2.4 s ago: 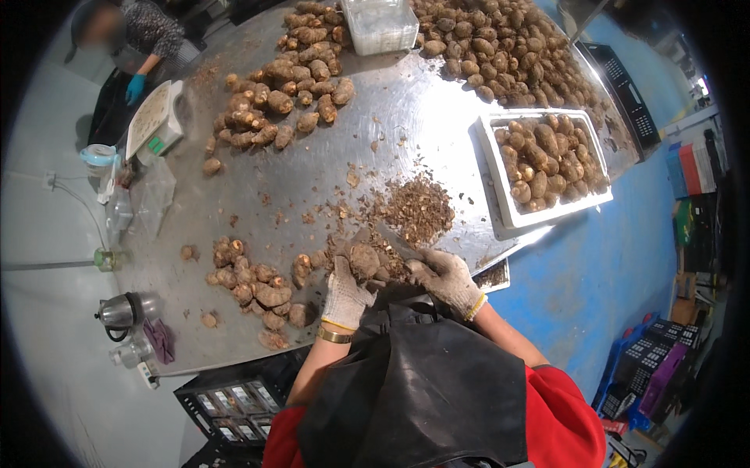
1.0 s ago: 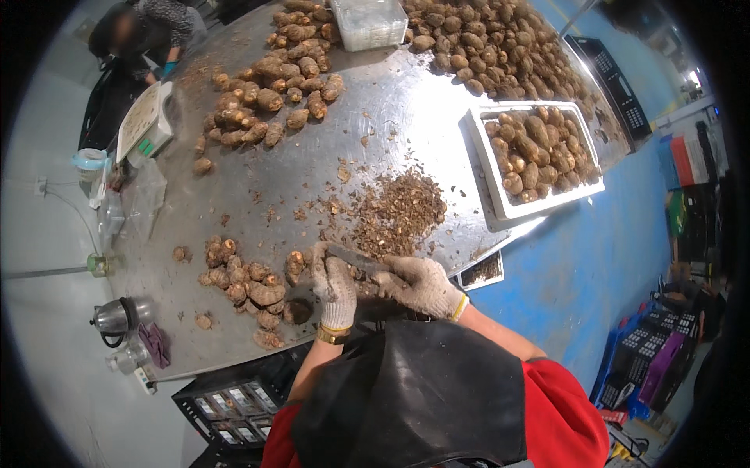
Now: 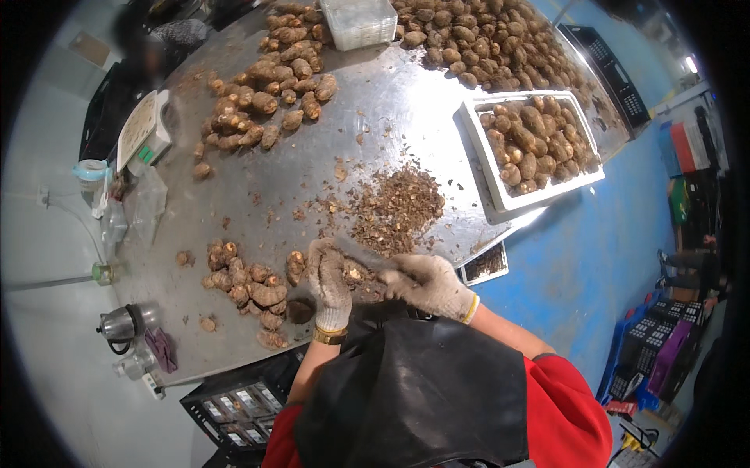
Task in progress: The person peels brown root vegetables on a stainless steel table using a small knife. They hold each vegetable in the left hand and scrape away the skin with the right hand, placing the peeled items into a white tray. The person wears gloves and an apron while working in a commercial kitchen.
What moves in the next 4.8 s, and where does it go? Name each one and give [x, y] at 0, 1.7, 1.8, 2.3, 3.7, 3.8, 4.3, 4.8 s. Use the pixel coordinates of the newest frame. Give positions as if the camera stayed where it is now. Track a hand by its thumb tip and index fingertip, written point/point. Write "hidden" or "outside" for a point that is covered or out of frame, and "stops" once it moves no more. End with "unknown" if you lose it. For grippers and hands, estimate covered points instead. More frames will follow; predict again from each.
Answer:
small knife: [364, 255] [386, 230] [406, 220] [393, 228] [347, 238] [340, 257] [353, 250] [360, 229]
right hand: [387, 274]/[388, 267] [406, 246]/[413, 250] [418, 240]/[425, 244] [403, 248]/[409, 247] [379, 263]/[379, 252] [369, 275]/[377, 266] [377, 269]/[380, 262] [381, 254]/[385, 252]

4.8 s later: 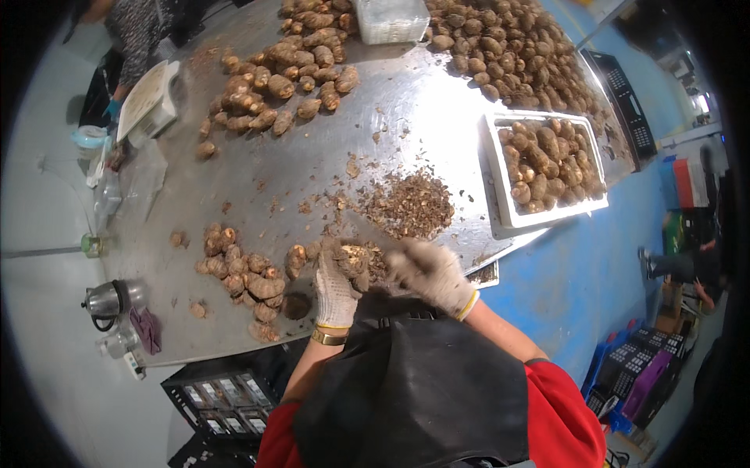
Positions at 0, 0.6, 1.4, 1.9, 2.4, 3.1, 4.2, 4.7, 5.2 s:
small knife: [374, 232] [402, 213] [359, 240] [394, 219] [420, 230] [402, 241] [361, 260] [386, 246] [405, 236]
large round taro root: [353, 260] [348, 260] [345, 255] [346, 248] [294, 147] hidden hidden hidden hidden
oblong taro root: [295, 261] [295, 261] [295, 261] [295, 261] [292, 254] [288, 243] [351, 275] [350, 276] [356, 285]
left hand: [324, 249]/[335, 238] [317, 245]/[335, 236] [328, 239]/[343, 252] [314, 234]/[337, 222] [276, 139]/[287, 154] [311, 252]/[292, 238] [356, 274]/[349, 247] [360, 293]/[347, 254] [361, 299]/[351, 262]
right hand: [392, 259]/[395, 257] [414, 239]/[417, 240] [379, 257]/[380, 248] [408, 245]/[417, 247] [429, 253]/[427, 255] [415, 263]/[417, 257] [391, 279]/[396, 269] [403, 263]/[406, 261] [421, 251]/[427, 249]

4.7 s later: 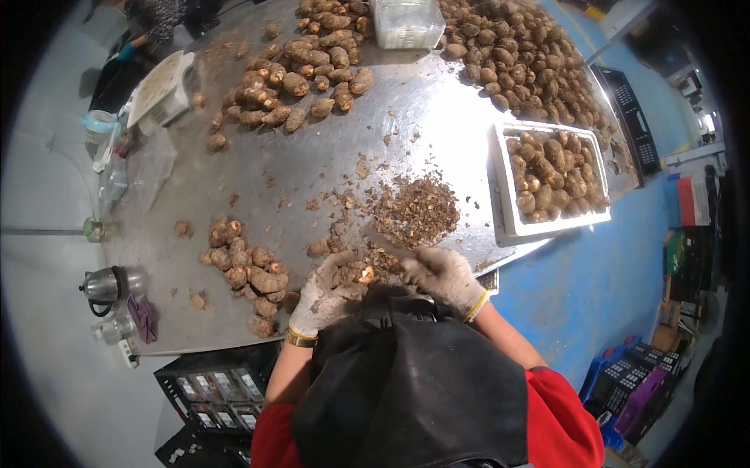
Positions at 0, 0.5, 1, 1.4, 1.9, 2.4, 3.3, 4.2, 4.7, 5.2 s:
small knife: [391, 247] [410, 239] [409, 234] [416, 235] [389, 251] [446, 220] [371, 270] [427, 233] [412, 245] [402, 246]
oblong taro root: [354, 274] [360, 283] [345, 250] [360, 248] [376, 271] [355, 279] [365, 286] [333, 205] [367, 131] [405, 55]
small brown taro root: [260, 257] [260, 257] [260, 257] [260, 257] [260, 257] [260, 257] [260, 257] [260, 257] [253, 250] [319, 241]
left hand: [363, 292]/[353, 252] [363, 298]/[356, 260] [360, 253]/[348, 231] [371, 256]/[359, 233] [372, 264]/[366, 244] [347, 271]/[356, 256] [337, 254]/[357, 245] [326, 192]/[331, 191] [266, 252]/[256, 248] [335, 253]/[317, 225]
right hand: [407, 264]/[410, 262] [425, 254]/[431, 252] [424, 258]/[426, 249] [428, 262]/[429, 254] [408, 271]/[410, 259] [455, 242]/[456, 253] [396, 279]/[398, 275] [439, 257]/[438, 263] [426, 265]/[429, 265] [418, 267]/[422, 263]

